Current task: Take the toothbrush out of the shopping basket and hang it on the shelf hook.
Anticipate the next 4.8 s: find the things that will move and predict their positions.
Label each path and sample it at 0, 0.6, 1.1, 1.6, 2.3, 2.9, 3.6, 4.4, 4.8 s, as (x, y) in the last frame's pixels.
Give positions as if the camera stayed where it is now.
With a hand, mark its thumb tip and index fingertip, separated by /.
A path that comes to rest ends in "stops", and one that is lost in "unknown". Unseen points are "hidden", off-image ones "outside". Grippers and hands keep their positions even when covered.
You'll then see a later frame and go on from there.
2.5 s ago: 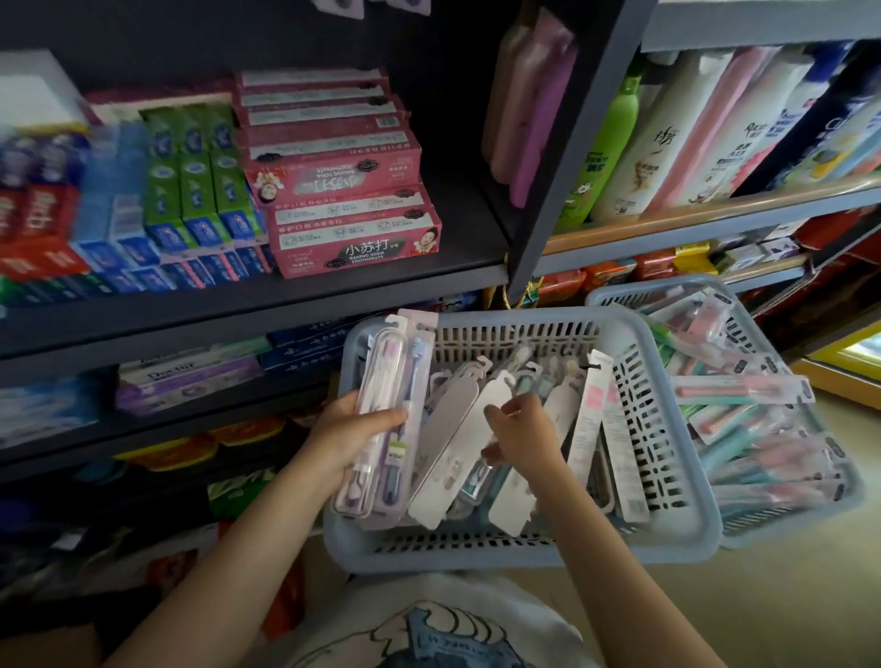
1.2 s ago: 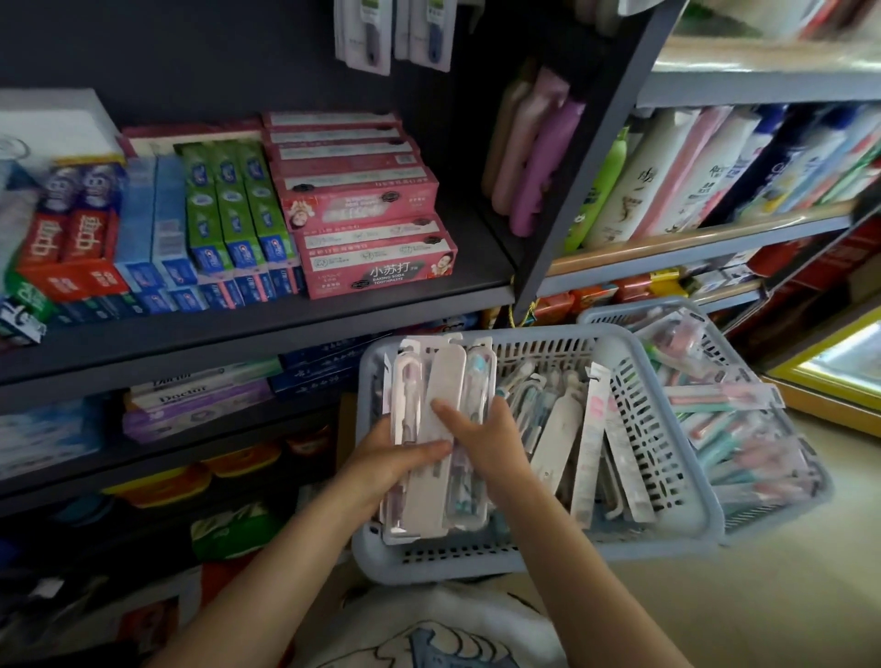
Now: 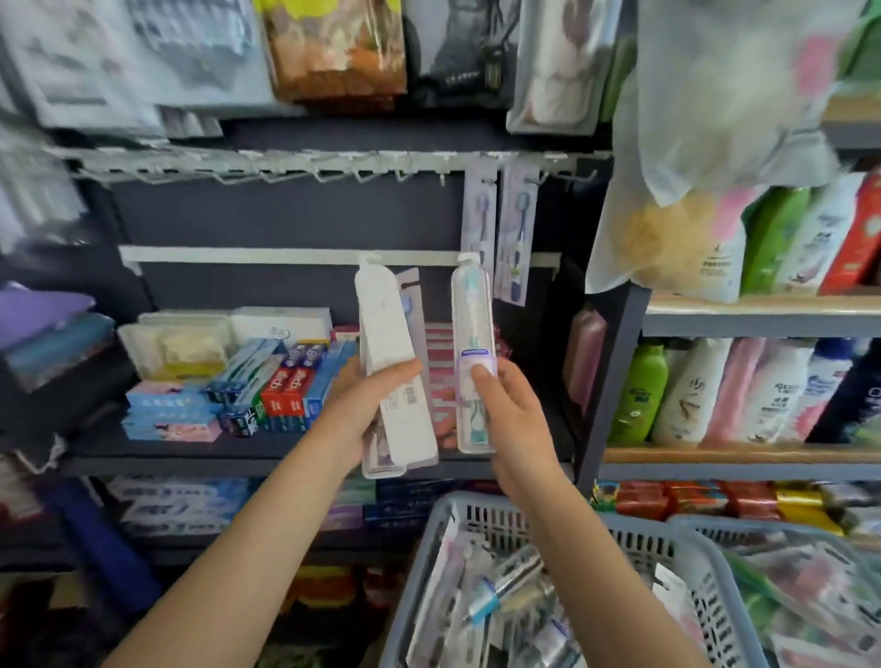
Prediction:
teal toothbrush in clear case: (474, 355) (433, 257) (439, 265) (440, 249) (427, 226) stops
orange toothbrush in white-backed case: (395, 364) (361, 296) (364, 302) (372, 305) (373, 316) (380, 319) (397, 313) (429, 303) (426, 300)
blue toothbrush on pink card: (413, 331) (359, 264) (363, 265) (375, 269) (404, 298) (446, 304) (479, 247) (482, 242) (460, 220)
purple toothbrush in clear case: (374, 448) (343, 366) (349, 373) (360, 376) (362, 397) (375, 393) (390, 389) (416, 365) (414, 361)
left hand: (423, 364)/(405, 348) (381, 297)/(377, 284) (383, 303)/(379, 291) (394, 303)/(382, 296) (393, 320)/(390, 312) (399, 316)/(394, 317) (418, 311)/(410, 306) (448, 301)/(434, 298) (446, 299)/(430, 296)
right hand: (472, 365)/(462, 360) (436, 263)/(425, 259) (437, 286)/(437, 312) (435, 295)/(446, 312) (388, 302)/(388, 320) (453, 294)/(450, 301) (492, 236)/(487, 243) (492, 290)/(489, 324) (460, 288)/(465, 299)

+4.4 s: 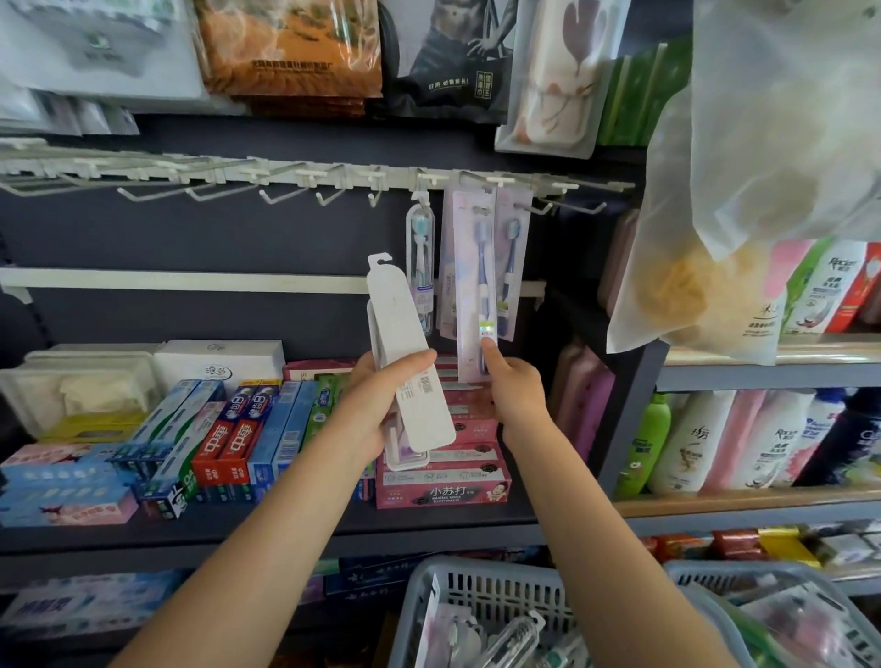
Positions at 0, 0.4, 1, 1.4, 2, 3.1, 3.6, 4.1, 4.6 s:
orange toothbrush in white-backed case: (410, 355) (406, 351) (424, 354) (436, 315) (413, 304) (421, 216) (421, 216) (421, 216) hidden
blue toothbrush on pink card: (478, 285) (457, 261) stops
purple toothbrush in clear case: (395, 434) (392, 427) (359, 378) (349, 377) (347, 366) (408, 316) (421, 308) (419, 306) (417, 280)
left hand: (434, 355)/(414, 346) (431, 351)/(409, 343) (378, 345)/(379, 347) (366, 339)/(368, 341) (362, 332)/(362, 338) (413, 325)/(409, 304) (430, 302)/(426, 286) (421, 348)/(415, 346) (415, 331)/(412, 340)
right hand: (484, 336)/(479, 375) (448, 338)/(453, 348) (433, 349)/(419, 385) (414, 329)/(434, 329) (399, 307)/(404, 312) (424, 334)/(419, 328) (438, 320)/(435, 314) (425, 359)/(422, 365) (415, 342)/(421, 352)

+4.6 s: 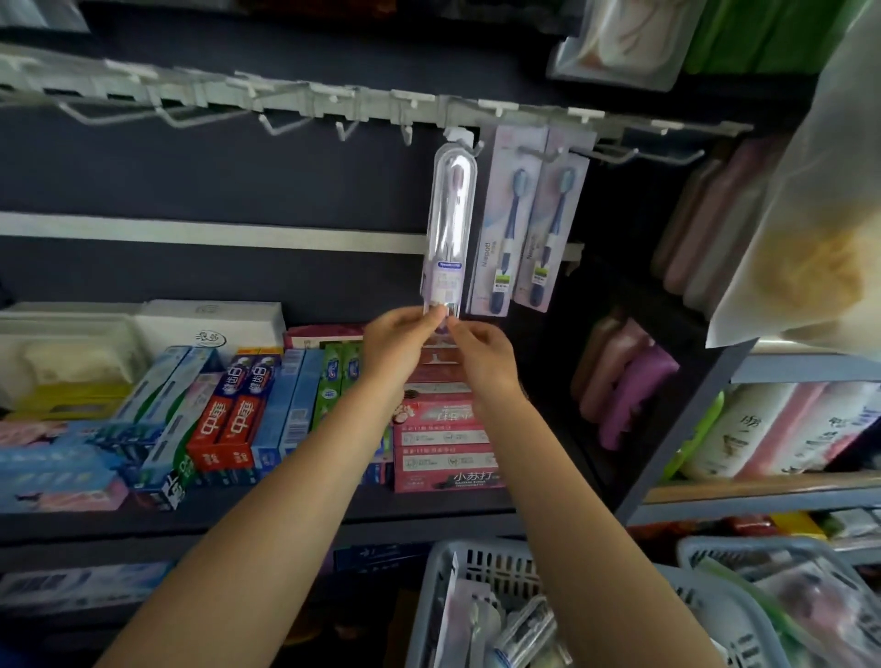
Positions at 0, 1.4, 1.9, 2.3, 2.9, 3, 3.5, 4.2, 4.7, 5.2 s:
purple toothbrush in clear case: (449, 241) hidden hidden hidden hidden hidden hidden hidden hidden (501, 236)
green toothbrush on pink card: hidden outside outside outside outside outside outside outside outside (528, 628)
blue toothbrush on pink card: hidden hidden hidden hidden hidden hidden hidden hidden outside (487, 581)
cream toothbrush in slim tube: hidden (581, 647) (575, 639) (448, 632) (403, 645) (404, 642) outside (405, 641) hidden hidden
left hand: (446, 304)/(441, 313) outside/(427, 596) (483, 644)/(487, 653) (463, 624)/(468, 639) (439, 654)/(426, 640) (436, 659)/(427, 641) outside/(450, 666) outside outside/(420, 655) (535, 653)/(500, 564)
right hand: (444, 315)/(449, 326) outside outside outside outside/(500, 657) outside/(489, 651) outside/(479, 648) outside outside (511, 596)/(496, 579)

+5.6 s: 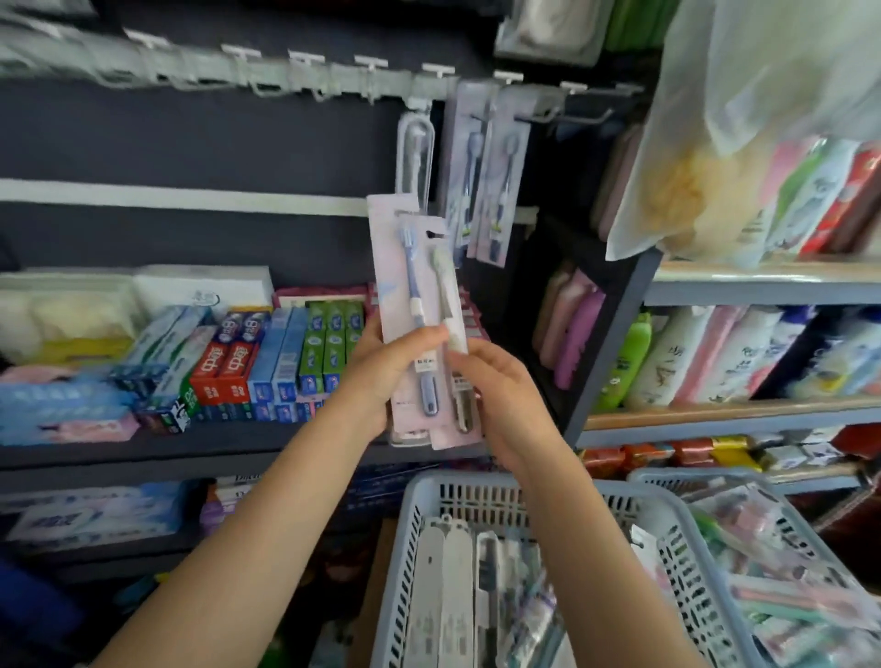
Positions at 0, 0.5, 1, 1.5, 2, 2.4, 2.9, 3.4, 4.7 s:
green toothbrush on pink card: (449, 331) (460, 263) (502, 208) (489, 200) (474, 201) (472, 195) (468, 182) stops
blue toothbrush on pink card: (405, 314) (399, 260) (393, 249) (401, 250) (401, 264) (394, 268) (398, 272) (529, 241) (528, 203)
grey toothbrush in blue-label case: (406, 438) (400, 373) (399, 361) (402, 363) (403, 370) (398, 372) (397, 373) (416, 305) (441, 290)
left hand: (447, 335)/(430, 310) (434, 272)/(422, 254) (430, 257)/(416, 242) (439, 259)/(423, 245) (436, 270)/(418, 257) (429, 274)/(410, 264) (437, 279)/(410, 264) (440, 263)/(428, 269) (465, 253)/(457, 267)
right hand: (444, 354)/(435, 356) (479, 287)/(475, 283) (510, 248)/(513, 251) (492, 229)/(489, 247) (486, 268)/(476, 287) (477, 268)/(474, 286) (430, 297)/(431, 311) (503, 310)/(506, 303) (530, 275)/(520, 292)

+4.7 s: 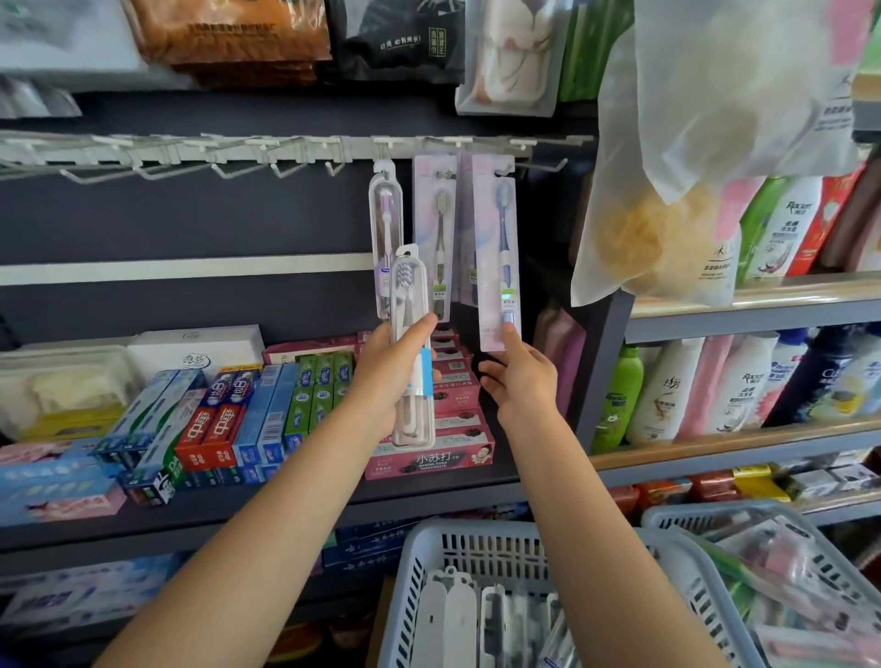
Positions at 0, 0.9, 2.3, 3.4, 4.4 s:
blue toothbrush on pink card: (497, 253) (478, 230) stops
grey toothbrush in blue-label case: (412, 348) (414, 364) (399, 274) (384, 246) (384, 246)
cream toothbrush in slim tube: hidden hidden (329, 324) (328, 277) (333, 263)
left hand: (433, 310)/(427, 324) (416, 339)/(416, 340) (325, 308)/(343, 310) (329, 288)/(337, 275) (342, 263)/(345, 256)
right hand: (505, 324)/(498, 341) (407, 392)/(417, 395) (403, 330)/(400, 345) (352, 313)/(315, 333) (333, 308)/(325, 315)

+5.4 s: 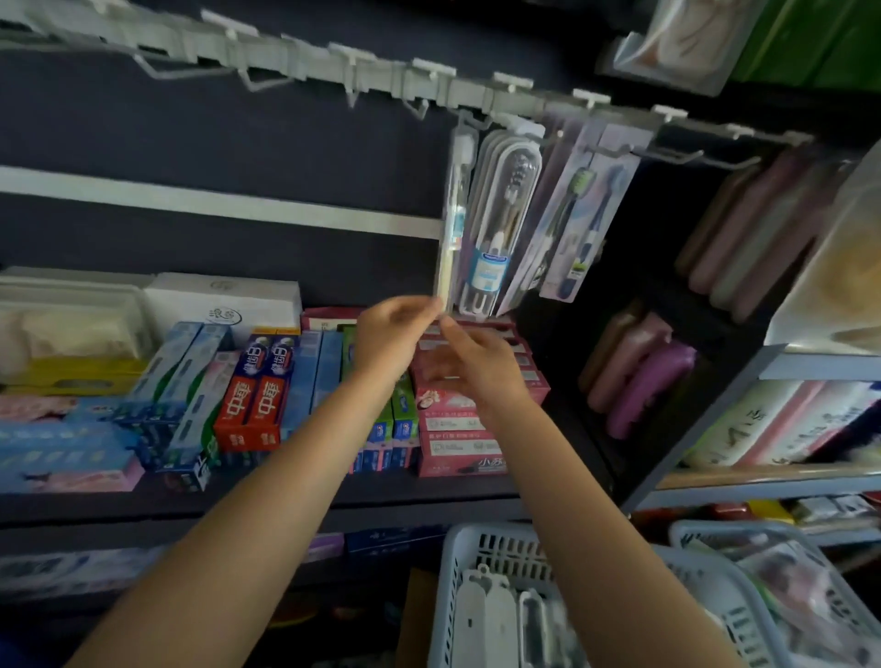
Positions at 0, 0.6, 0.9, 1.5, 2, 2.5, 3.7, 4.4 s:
cream toothbrush in slim tube: (453, 223) hidden hidden hidden hidden hidden hidden (448, 306)
white-backed toothbrush case: (471, 623) (471, 623) (471, 623) outside outside outside (430, 652) (459, 639)
orange toothbrush in white-backed case: (502, 625) (502, 625) (502, 625) outside outside outside (470, 656) (502, 644)
left hand: (440, 299)/(435, 301) (494, 661)/(439, 587) outside/(454, 611) outside/(440, 648) outside/(483, 645) outside outside/(455, 642) outside/(488, 634)
right hand: (440, 320)/(434, 335) (524, 654)/(537, 647) outside/(527, 661) outside outside (539, 647)/(530, 661) outside/(501, 667) (534, 614)/(521, 622)

